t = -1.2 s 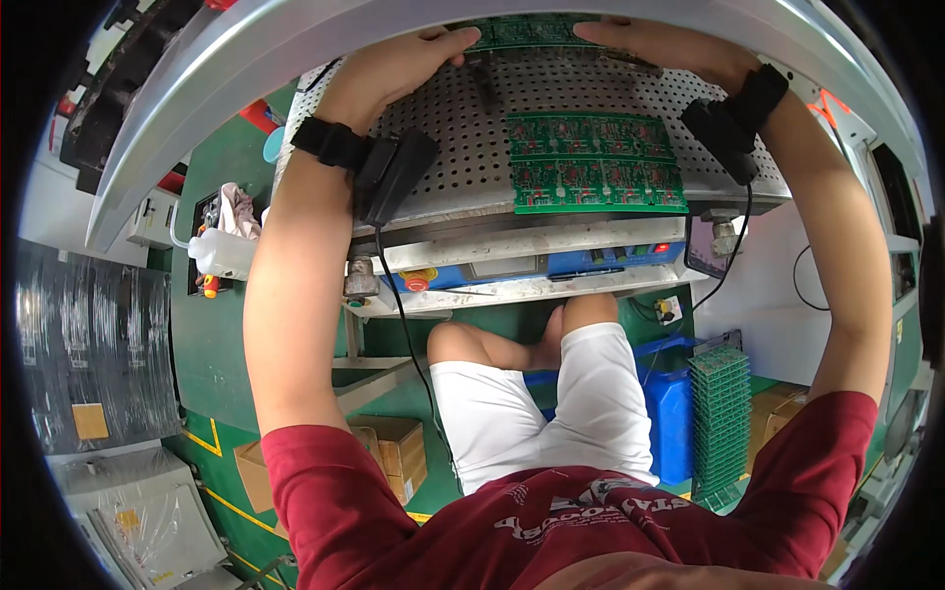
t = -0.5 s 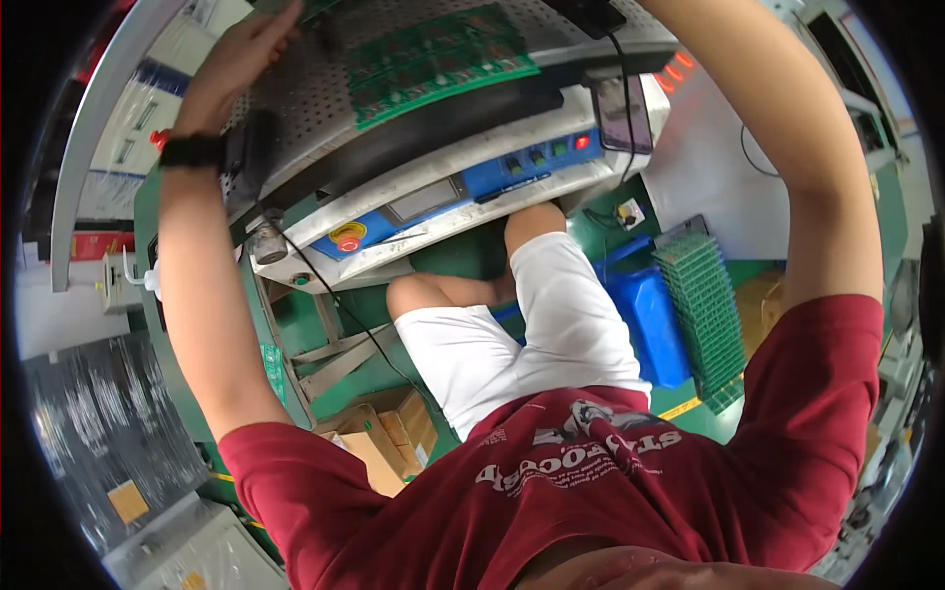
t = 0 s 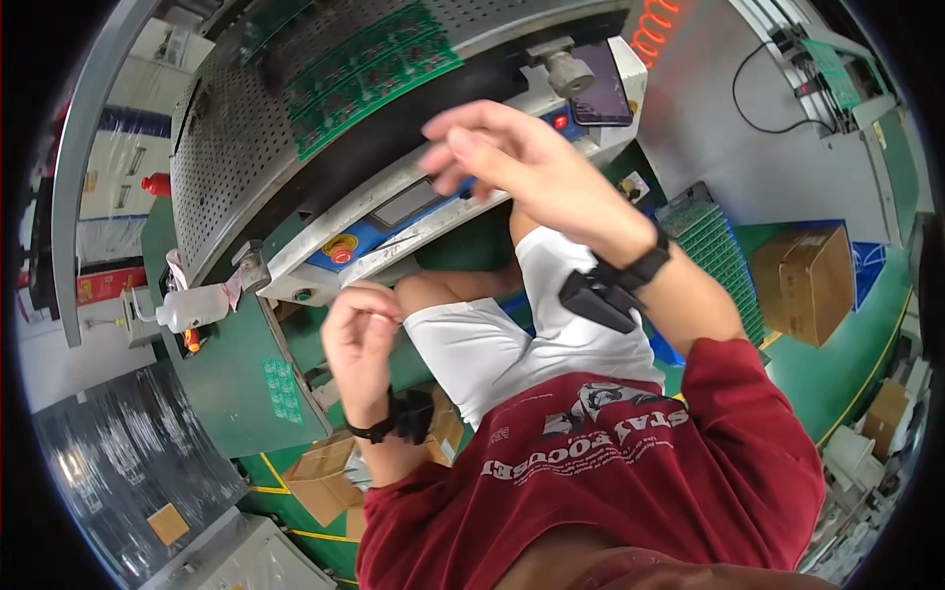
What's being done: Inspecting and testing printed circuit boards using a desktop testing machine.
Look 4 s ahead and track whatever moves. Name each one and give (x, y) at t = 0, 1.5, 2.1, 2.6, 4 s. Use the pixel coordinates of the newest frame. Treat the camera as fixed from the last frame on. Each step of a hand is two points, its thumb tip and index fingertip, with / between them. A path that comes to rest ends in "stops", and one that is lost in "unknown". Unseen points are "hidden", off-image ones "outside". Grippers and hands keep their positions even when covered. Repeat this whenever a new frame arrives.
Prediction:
green printed circuit board panel: (369, 78) (548, 294) (703, 308) (778, 366) (747, 340)
left hand: (382, 318)/(387, 312) (593, 400)/(421, 291) (695, 356)/(663, 272) (648, 362)/(642, 279) (609, 372)/(610, 311)
right hand: (455, 144)/(433, 143) (595, 342)/(573, 333) (693, 337)/(684, 347) (772, 368)/(765, 376) (736, 334)/(731, 343)

